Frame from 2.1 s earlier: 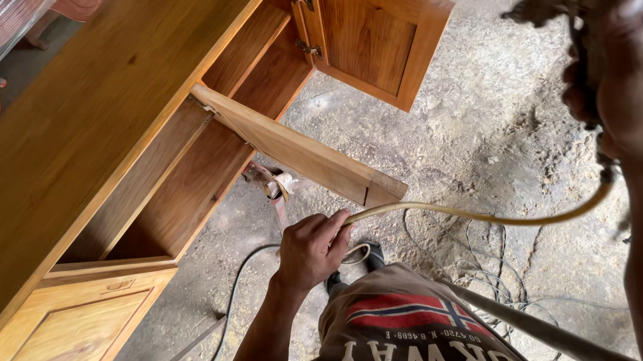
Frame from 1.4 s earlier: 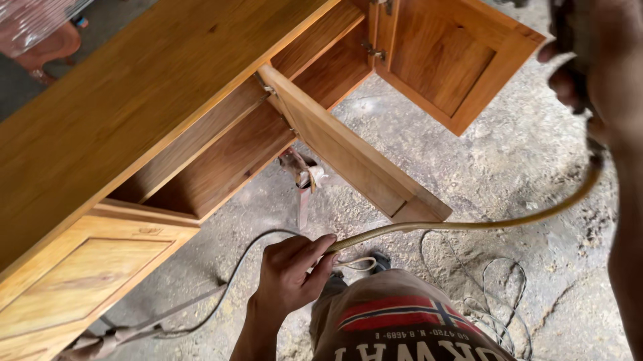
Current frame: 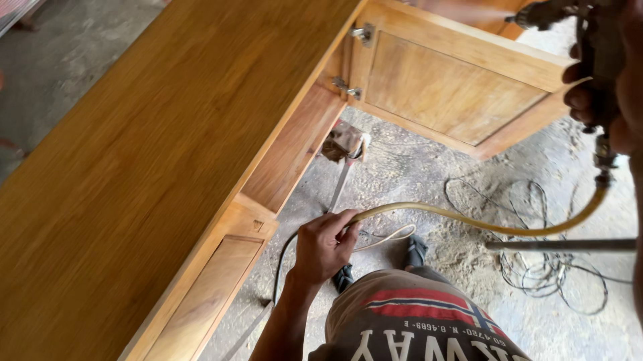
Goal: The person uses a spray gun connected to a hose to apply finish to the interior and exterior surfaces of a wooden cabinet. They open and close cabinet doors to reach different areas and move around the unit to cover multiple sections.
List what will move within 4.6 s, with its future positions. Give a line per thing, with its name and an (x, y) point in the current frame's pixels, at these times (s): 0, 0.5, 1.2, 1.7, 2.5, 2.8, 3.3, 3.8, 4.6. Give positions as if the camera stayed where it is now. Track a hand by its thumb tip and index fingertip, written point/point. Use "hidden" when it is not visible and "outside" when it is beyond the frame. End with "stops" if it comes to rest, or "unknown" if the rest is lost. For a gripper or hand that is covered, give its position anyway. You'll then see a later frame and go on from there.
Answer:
metal spray gun with cup: (593, 40) outside (493, 120) (435, 127) (396, 216) (360, 254) (366, 238) (390, 159) (413, 82)
yellow air hose: (452, 215) (562, 263) (411, 200) (406, 217) (389, 275) (377, 302) (397, 334) (433, 220) (416, 165)
wooden panel cabinet door: (206, 296) (206, 296) (206, 296) (206, 296) outside outside (336, 344) stops
left hand: (356, 224)/(355, 209) (456, 242)/(457, 228) (356, 233)/(352, 223) (363, 234)/(355, 222) (362, 325)/(350, 330) outside (367, 328)/(335, 329) (376, 271)/(373, 275) (407, 211)/(397, 213)
right hand: outside/(560, 39) outside (500, 153)/(486, 139) (433, 154)/(440, 155) (428, 245)/(409, 228) (394, 275)/(378, 266) (402, 261)/(391, 271) unknown

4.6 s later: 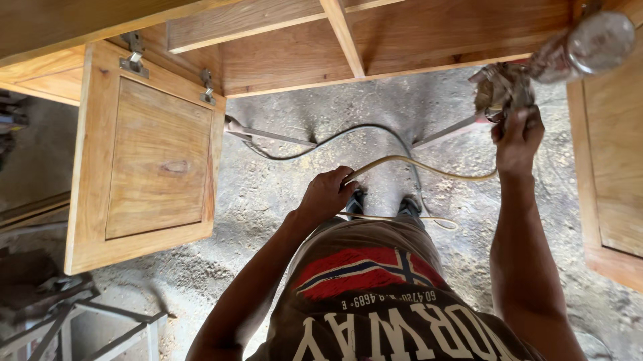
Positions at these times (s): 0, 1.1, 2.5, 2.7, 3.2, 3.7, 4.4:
metal spray gun with cup: (532, 80) outside (374, 135) (461, 127) (616, 89) (437, 143) (396, 132)
yellow air hose: (417, 163) (311, 103) (306, 121) (365, 119) (410, 117) (352, 122) (351, 144)
left hand: (355, 184)/(350, 178) (262, 118)/(261, 116) (297, 142)/(295, 140) (313, 147)/(310, 142) (340, 150)/(340, 143) (321, 148)/(320, 145) (331, 158)/(334, 153)
right hand: (520, 105)/(506, 110) outside/(368, 11) (368, 174)/(375, 148) (422, 161)/(438, 135) (534, 135)/(553, 116) (401, 185)/(409, 172) (389, 171)/(405, 153)

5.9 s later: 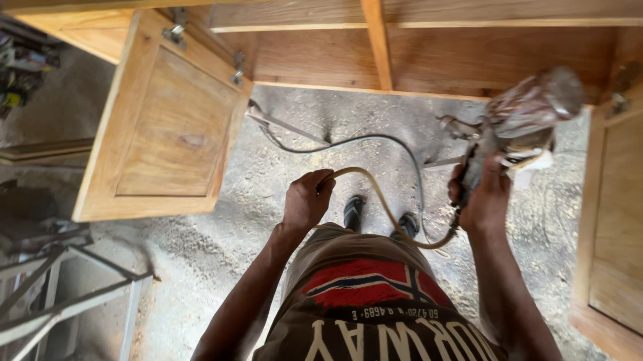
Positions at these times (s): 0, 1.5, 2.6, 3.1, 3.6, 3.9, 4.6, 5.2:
metal spray gun with cup: (497, 135) (297, 162) (313, 153) (466, 222) (511, 202) (401, 203) (298, 183) (438, 232)
yellow air hose: (380, 196) (283, 170) (338, 247) (362, 212) (396, 213) (354, 208) (284, 199) (378, 231)
left hand: (331, 181)/(330, 172) (278, 182)/(284, 178) (320, 189)/(320, 186) (318, 196)/(321, 192) (351, 210)/(351, 203) (324, 214)/(324, 209) (279, 213)/(277, 208) (337, 224)/(339, 215)
right hand: (503, 154)/(468, 164) (270, 188)/(295, 177) (288, 186)/(318, 188) (424, 229)/(434, 230) (471, 219)/(475, 223) (385, 223)/(395, 217) (297, 210)/(311, 199) (413, 250)/(423, 248)

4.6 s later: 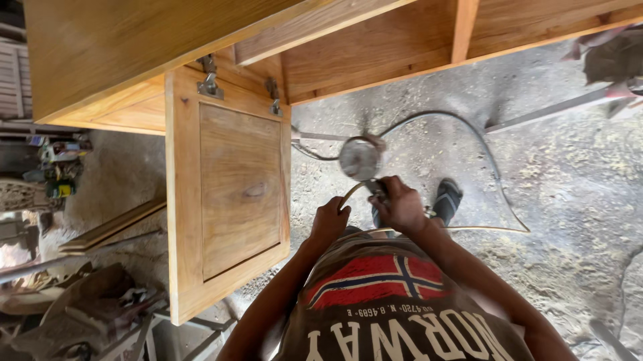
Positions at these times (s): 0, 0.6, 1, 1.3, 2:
metal spray gun with cup: (364, 168) (543, 175) outside outside outside
yellow air hose: (352, 192) (465, 196) (511, 187) (501, 179) (505, 164)
left hand: (350, 208)/(345, 204) (415, 202)/(414, 193) (435, 184)/(433, 178) (427, 172)/(424, 166) (429, 165)/(427, 156)
right hand: (370, 197)/(381, 182) (518, 204)/(528, 200) outside (638, 122)/(625, 133) (624, 91)/(620, 108)

